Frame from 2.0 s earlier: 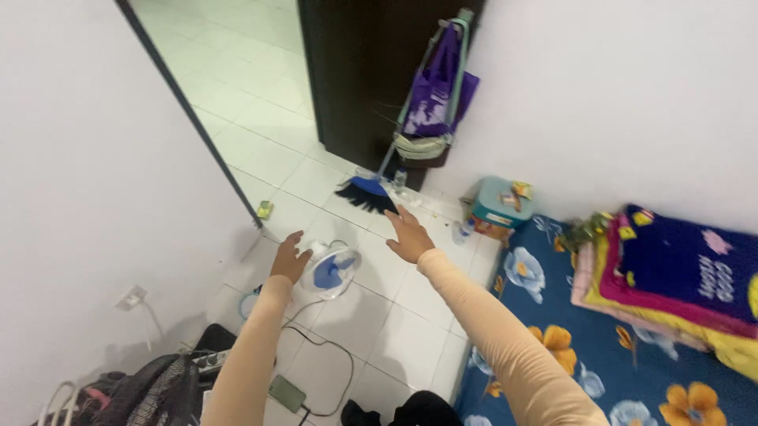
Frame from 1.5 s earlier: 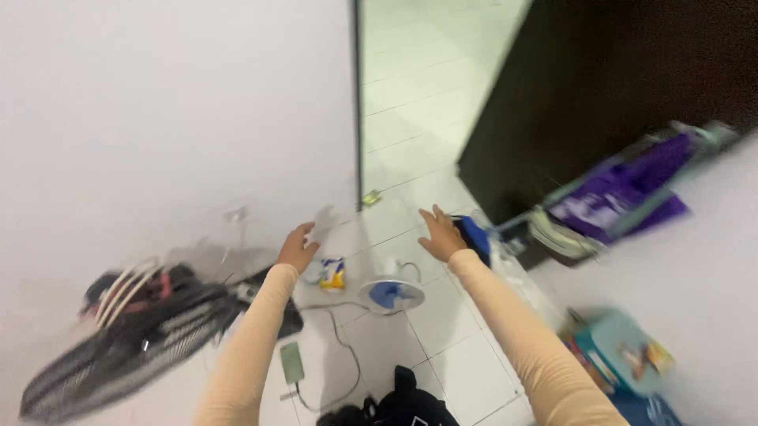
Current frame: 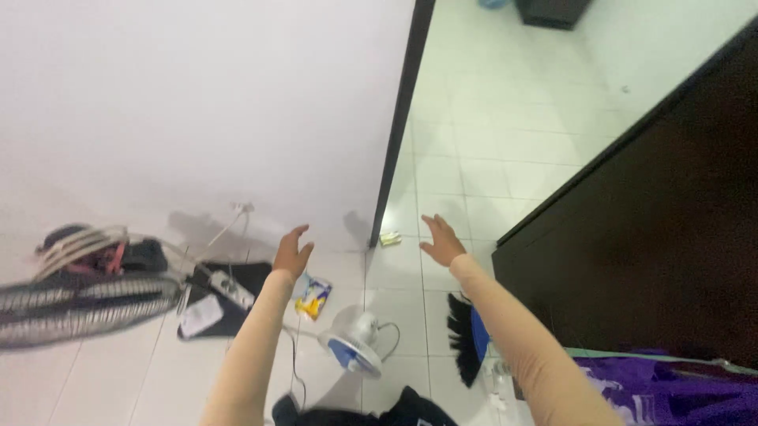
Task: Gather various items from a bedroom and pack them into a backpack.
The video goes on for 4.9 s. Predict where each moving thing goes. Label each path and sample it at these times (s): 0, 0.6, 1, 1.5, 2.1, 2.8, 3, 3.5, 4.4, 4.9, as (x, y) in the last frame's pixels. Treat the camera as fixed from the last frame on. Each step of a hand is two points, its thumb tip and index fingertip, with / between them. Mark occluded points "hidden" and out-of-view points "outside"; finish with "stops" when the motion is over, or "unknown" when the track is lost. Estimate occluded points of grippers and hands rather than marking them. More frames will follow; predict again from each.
left hand: (312, 241)/(306, 220) (241, 279)/(224, 261) (200, 306)/(179, 287) (174, 346)/(151, 329) (203, 347)/(183, 331) (288, 274)/(257, 255) (301, 277)/(274, 261) (301, 288)/(286, 280) (296, 303)/(286, 297) (295, 302)/(287, 298)
right hand: (419, 247)/(422, 216) (375, 247)/(369, 216) (333, 240)/(326, 207) (305, 254)/(295, 223) (311, 261)/(299, 233) (326, 221)/(314, 198) (320, 228)/(308, 209) (322, 265)/(318, 256) (306, 288)/(313, 279) (298, 296)/(291, 268)

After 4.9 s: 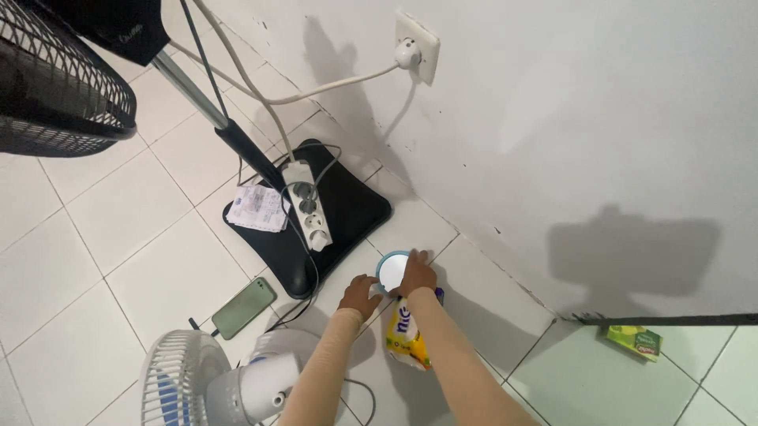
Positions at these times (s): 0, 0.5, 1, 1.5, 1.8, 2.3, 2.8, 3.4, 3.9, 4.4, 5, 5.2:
round mirror with light blue frame: (394, 271) (401, 295) (493, 352) hidden hidden hidden hidden hidden hidden hidden hidden hidden
yellow and blue tissue pack: (409, 330) (417, 357) outside outside hidden hidden hidden hidden hidden hidden hidden hidden
left hand: (381, 297)/(376, 280) (377, 313)/(369, 275) (471, 340)/(457, 293) unknown
right hand: (391, 294)/(415, 243) (413, 301)/(421, 293) (541, 359)/(555, 344) outside unknown

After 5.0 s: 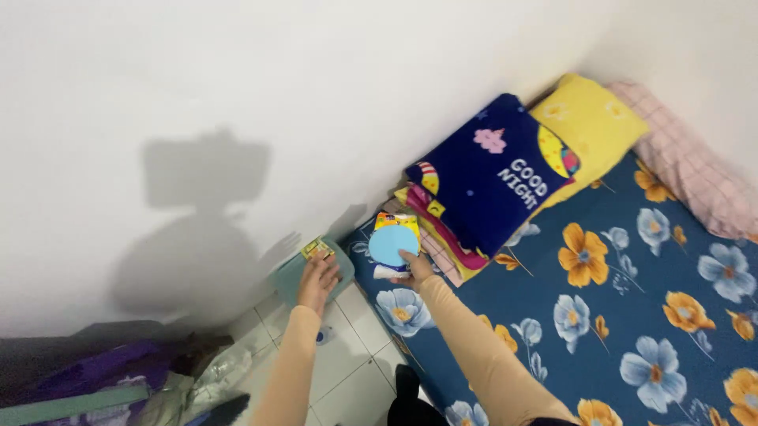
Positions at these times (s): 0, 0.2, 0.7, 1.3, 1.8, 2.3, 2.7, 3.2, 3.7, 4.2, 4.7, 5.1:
round mirror with light blue frame: (393, 245) (384, 242) (413, 265) (421, 276) stops
yellow and blue tissue pack: (396, 230) (388, 232) (417, 258) (429, 263) hidden hidden hidden hidden hidden hidden hidden hidden
left hand: (321, 261)/(323, 251) (326, 251)/(327, 243) (348, 262)/(351, 256) (394, 261)/(395, 255) (358, 234)/(353, 222) (171, 387)/(153, 367) outside outside outside outside outside outside
right hand: (399, 252)/(403, 247) (388, 246)/(388, 245) (419, 269)/(421, 267) (434, 275)/(442, 259) (392, 262)/(391, 235) (260, 337)/(233, 300) outside outside outside outside outside outside

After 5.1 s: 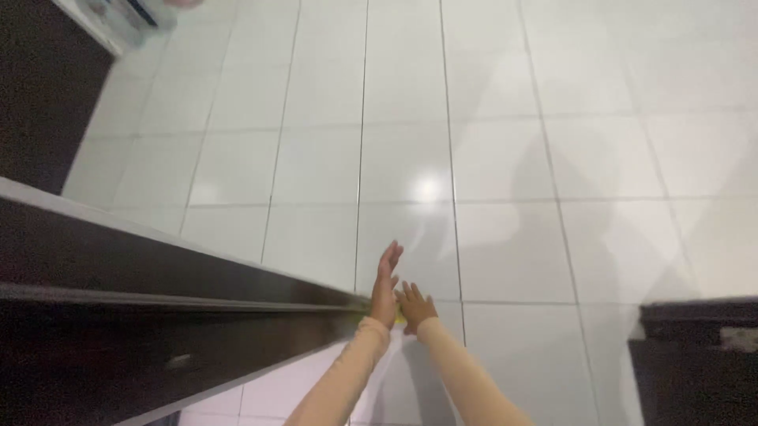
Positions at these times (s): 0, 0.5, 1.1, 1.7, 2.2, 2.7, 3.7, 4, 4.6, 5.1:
small yellow-green box: (400, 317) (419, 267) outside hidden hidden hidden hidden hidden outside hidden
left hand: (381, 263)/(393, 243) (349, 235)/(371, 213) (300, 307)/(299, 232) unknown
right hand: (407, 333)/(396, 290) (418, 289)/(433, 258) outside/(400, 348) unknown

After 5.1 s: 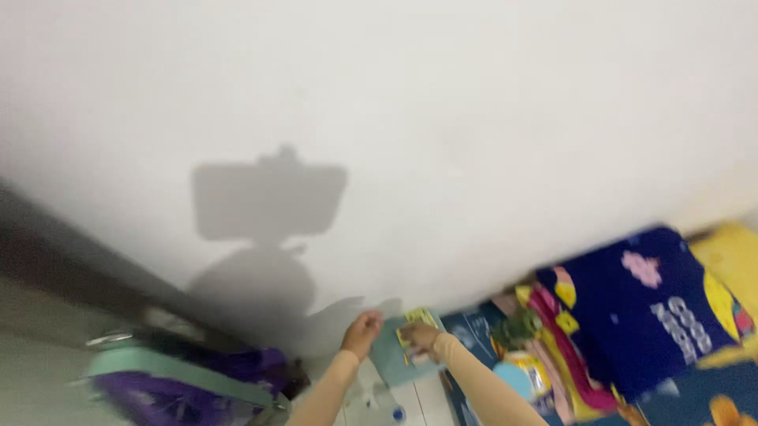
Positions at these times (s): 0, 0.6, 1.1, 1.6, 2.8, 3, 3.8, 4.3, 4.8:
small yellow-green box: (411, 337) (417, 377) hidden hidden hidden hidden hidden hidden hidden
left hand: (379, 323)/(383, 312) (284, 424)/(268, 377) outside unknown
right hand: (402, 329)/(399, 329) (360, 340)/(353, 294) outside outside unknown

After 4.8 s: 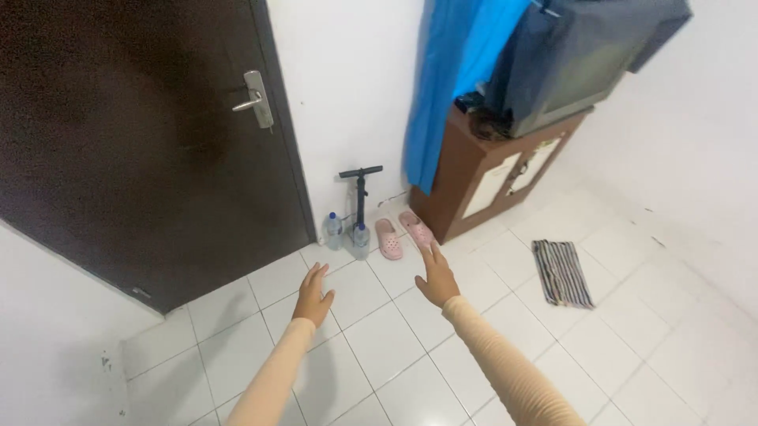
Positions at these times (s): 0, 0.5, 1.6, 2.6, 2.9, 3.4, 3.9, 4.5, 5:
black bicycle pump: (361, 201) (361, 201) (361, 201) (364, 194) (364, 196) (371, 196) (370, 217) (419, 225) (484, 274)
clear plastic bottle with blue cap: (333, 231) (333, 231) (333, 231) (333, 231) (341, 225) (318, 239) (300, 240) hidden hidden
clear plastic bottle with blue cap: (360, 240) (360, 240) (360, 240) (360, 240) (360, 240) (360, 240) (352, 232) (365, 182) (438, 204)
left hand: (332, 294)/(327, 266) (318, 221)/(313, 201) (323, 188)/(323, 175) (339, 222)/(344, 216) (344, 221)/(344, 221) (367, 235)/(365, 226) (351, 221)/(350, 214) (363, 164)/(361, 155) (439, 189)/(443, 177)
right hand: (416, 278)/(421, 241) (386, 206)/(386, 178) (363, 171)/(365, 163) (364, 172)/(364, 165) (366, 174)/(366, 166) (373, 177)/(374, 171) (372, 207)/(378, 206) (422, 192)/(425, 194) (506, 252)/(510, 259)

